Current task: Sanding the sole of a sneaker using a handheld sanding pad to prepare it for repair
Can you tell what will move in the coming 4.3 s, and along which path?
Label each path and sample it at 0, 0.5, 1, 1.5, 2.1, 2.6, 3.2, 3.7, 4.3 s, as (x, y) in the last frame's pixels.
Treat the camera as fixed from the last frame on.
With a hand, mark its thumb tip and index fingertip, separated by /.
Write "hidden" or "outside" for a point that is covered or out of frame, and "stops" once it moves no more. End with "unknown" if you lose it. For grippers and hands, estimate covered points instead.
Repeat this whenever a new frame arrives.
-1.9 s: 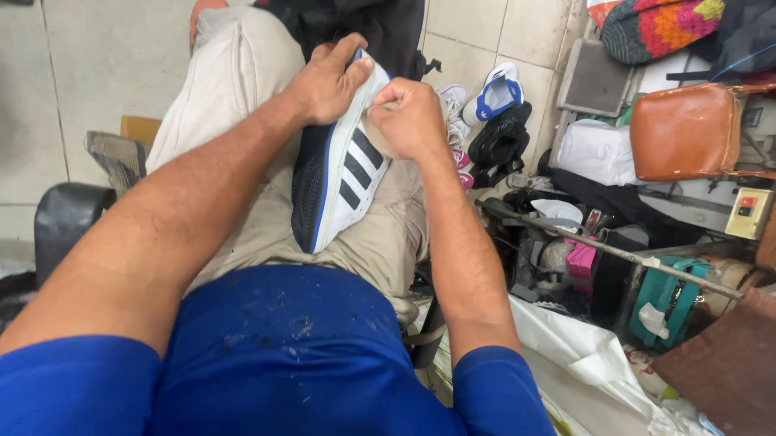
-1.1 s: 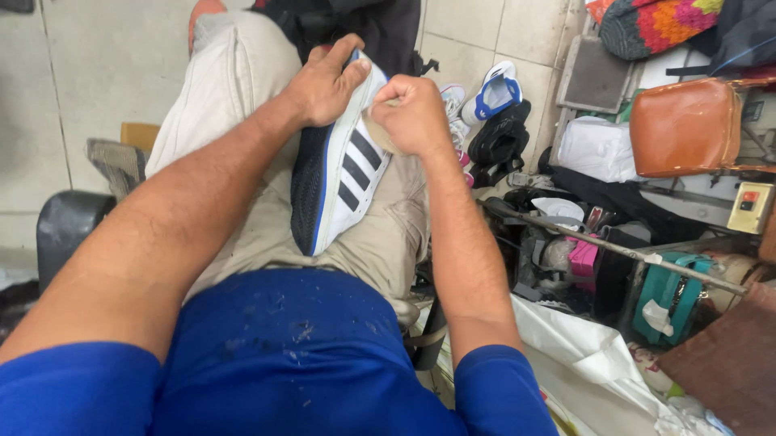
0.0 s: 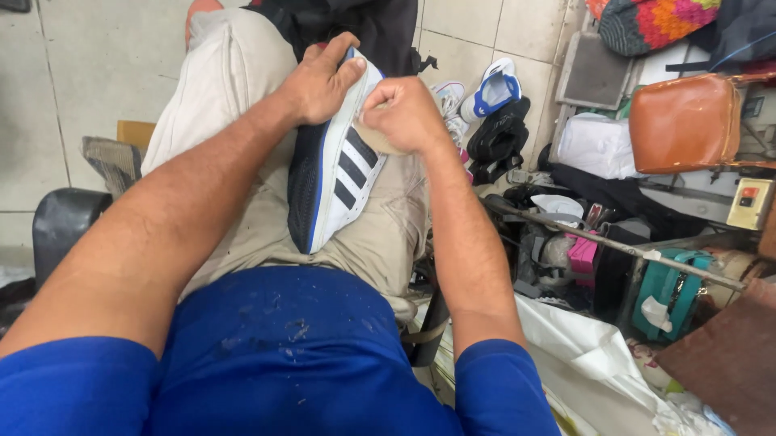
white sneaker with black stripes: (337, 163) (339, 165) (337, 165) (338, 163) (338, 165) (363, 154) (362, 176) stops
tan oval sanding pad: (372, 137) (374, 127) (372, 128) (374, 128) (370, 142) (438, 128) (444, 116) (440, 114) (435, 108)
left hand: (358, 59)/(358, 45) (359, 61)/(357, 45) (356, 64)/(356, 50) (360, 61)/(358, 46) (358, 64)/(356, 47) (393, 53)/(398, 27) (397, 150)/(380, 112) (372, 144)/(364, 132) (372, 137)/(365, 144)
right hand: (363, 116)/(364, 117) (369, 104)/(368, 102) (369, 104)/(367, 106) (373, 107)/(364, 107) (363, 118)/(361, 121) (461, 103)/(463, 99) (442, 110)/(449, 116) (438, 106)/(446, 113) (435, 104)/(444, 109)

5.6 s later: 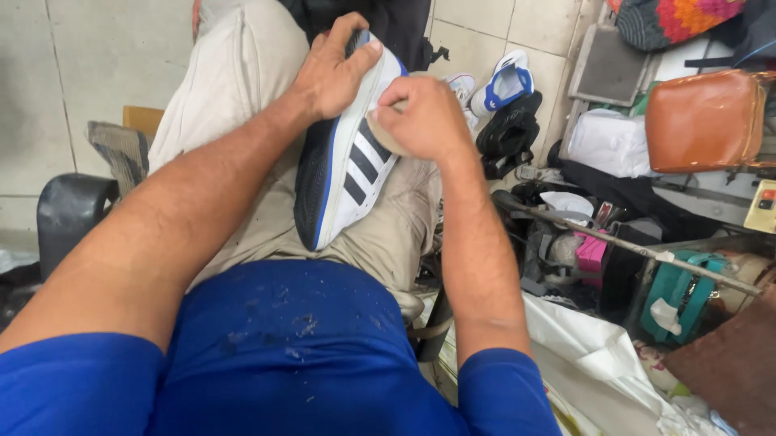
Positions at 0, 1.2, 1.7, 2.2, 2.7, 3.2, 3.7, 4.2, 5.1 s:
tan oval sanding pad: (386, 134) (383, 135) (385, 138) (378, 143) (375, 136) (382, 124) (393, 115) (387, 124) (404, 86)
left hand: (374, 45)/(368, 27) (371, 46)/(367, 29) (370, 52)/(365, 35) (369, 54)/(365, 35) (368, 50)/(362, 30) (369, 51)/(363, 32) (379, 71)/(361, 26) (375, 82)/(357, 24) (367, 59)/(347, 23)
right hand: (376, 111)/(376, 113) (367, 115)/(369, 117) (371, 119)/(372, 121) (371, 120)/(365, 124) (368, 131)/(392, 129) (369, 151)/(388, 109) (392, 120)/(408, 69) (379, 128)/(425, 99) (386, 93)/(405, 80)

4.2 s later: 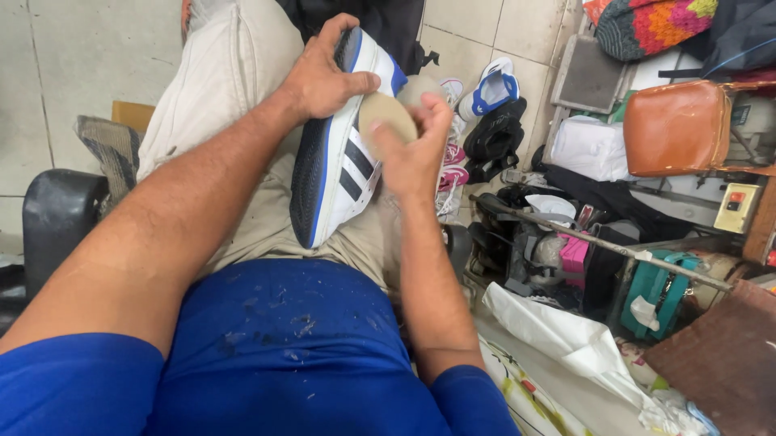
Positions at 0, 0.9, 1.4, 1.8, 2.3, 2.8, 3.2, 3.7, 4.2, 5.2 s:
tan oval sanding pad: (386, 122) (403, 85) (406, 82) (392, 95) (396, 90) (397, 83) (397, 88) (397, 72) (387, 90) (405, 72)
left hand: (374, 81)/(357, 23) (367, 58)/(347, 23) (370, 61)/(349, 27) (367, 63)/(350, 31) (366, 58)/(347, 30) (365, 58)/(349, 35) (365, 57)/(348, 38) (367, 55)/(350, 34) (366, 55)/(351, 32) (367, 58)/(349, 40)
right hand: (378, 126)/(423, 99) (386, 91)/(405, 79) (386, 94)/(389, 89) (376, 107)/(381, 104) (381, 93)/(386, 82) (382, 92)/(388, 79) (381, 91)/(388, 80) (384, 87)/(384, 78) (377, 104)/(379, 87) (388, 76)/(389, 71)

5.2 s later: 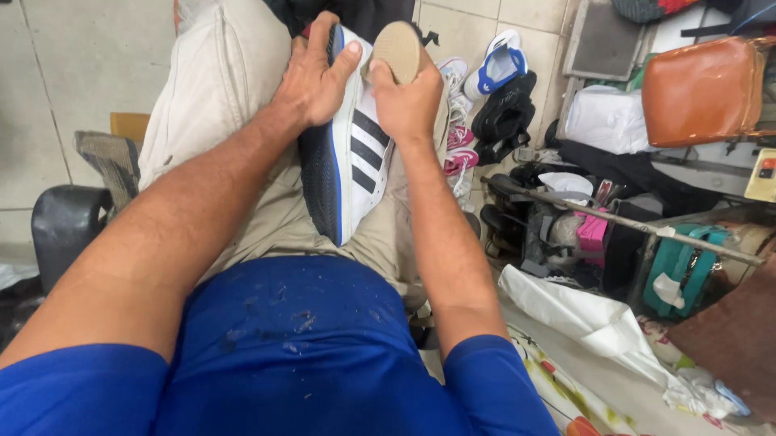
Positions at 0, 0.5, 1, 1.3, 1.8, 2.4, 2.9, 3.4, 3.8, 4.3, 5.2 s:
white sneaker with black stripes: (346, 139) (344, 137) (342, 136) (345, 136) (342, 137) (345, 138) (348, 136) (351, 136) (352, 135) (372, 118) (397, 147)
tan oval sanding pad: (396, 55) (388, 70) (380, 83) (387, 74) (383, 79) (388, 84) (395, 64) (408, 28) (387, 68) (484, 96) (490, 80)
left hand: (355, 43)/(338, 25) (355, 41)/(339, 21) (355, 42)/(338, 17) (356, 42)/(338, 14) (353, 43)/(337, 22) (356, 43)/(342, 21) (357, 42)/(343, 22) (358, 50)/(346, 20) (357, 48)/(351, 22) (373, 30)/outside (430, 75)/(447, 55)
right hand: (379, 61)/(380, 55) (375, 85)/(388, 66) (370, 94)/(369, 82) (374, 85)/(378, 76) (371, 91)/(377, 72) (375, 97)/(379, 97) (375, 73)/(386, 61) (383, 47)/(388, 52) (374, 93)/(383, 66) (457, 101)/(462, 90) (472, 89)/(478, 79)

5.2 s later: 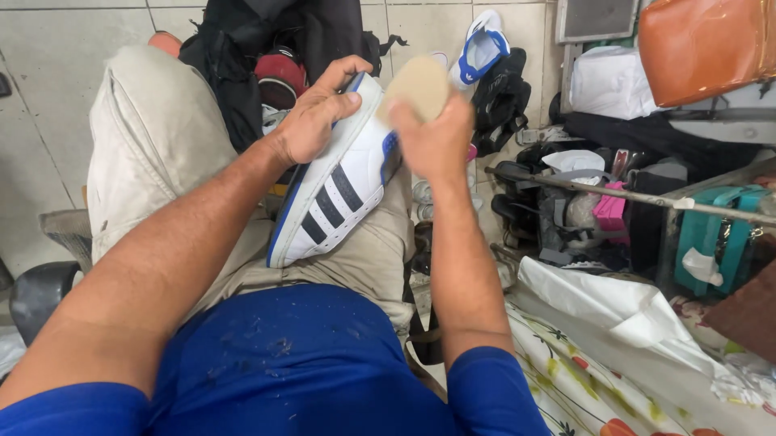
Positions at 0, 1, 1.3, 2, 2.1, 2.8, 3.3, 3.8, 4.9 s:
white sneaker with black stripes: (339, 176) (332, 172) (327, 170) (301, 187) (297, 185) (290, 191) (291, 188) (291, 187) (285, 196)
tan oval sanding pad: (416, 91) (417, 74) (414, 71) (342, 123) (330, 122) (305, 118) (309, 109) (317, 116) (307, 185)
left hand: (353, 99)/(370, 73) (315, 172)/(322, 98) (351, 111)/(327, 94) (303, 99)/(286, 76) (287, 95)/(267, 65) (270, 105)/(257, 72) stops
right hand: (396, 105)/(407, 91) (391, 80)/(404, 64) (391, 77)/(406, 61) (324, 138)/(340, 111) (312, 135)/(327, 109) (298, 129)/(306, 124) (296, 124)/(304, 105) (304, 134)/(313, 119) (296, 169)/(301, 176)

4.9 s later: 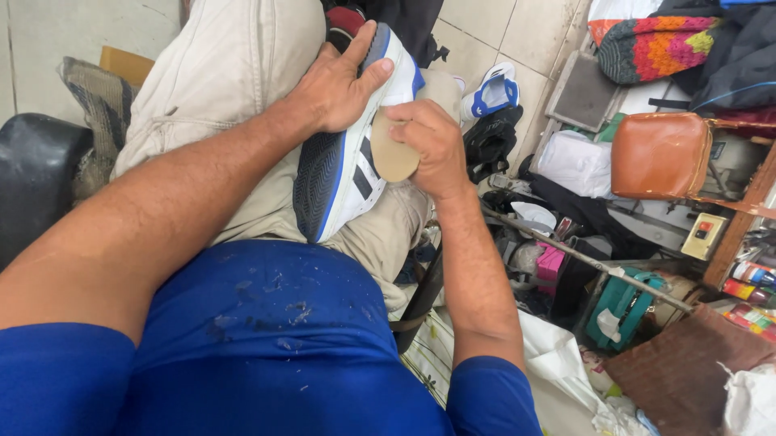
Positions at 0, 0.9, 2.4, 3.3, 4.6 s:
tan oval sanding pad: (394, 145) (402, 134) (407, 129) (423, 105) (424, 81)
right hand: (390, 127)/(392, 135) (397, 113)/(402, 120) (403, 103)/(404, 108) (426, 84)/(424, 87) (408, 104)/(408, 100)

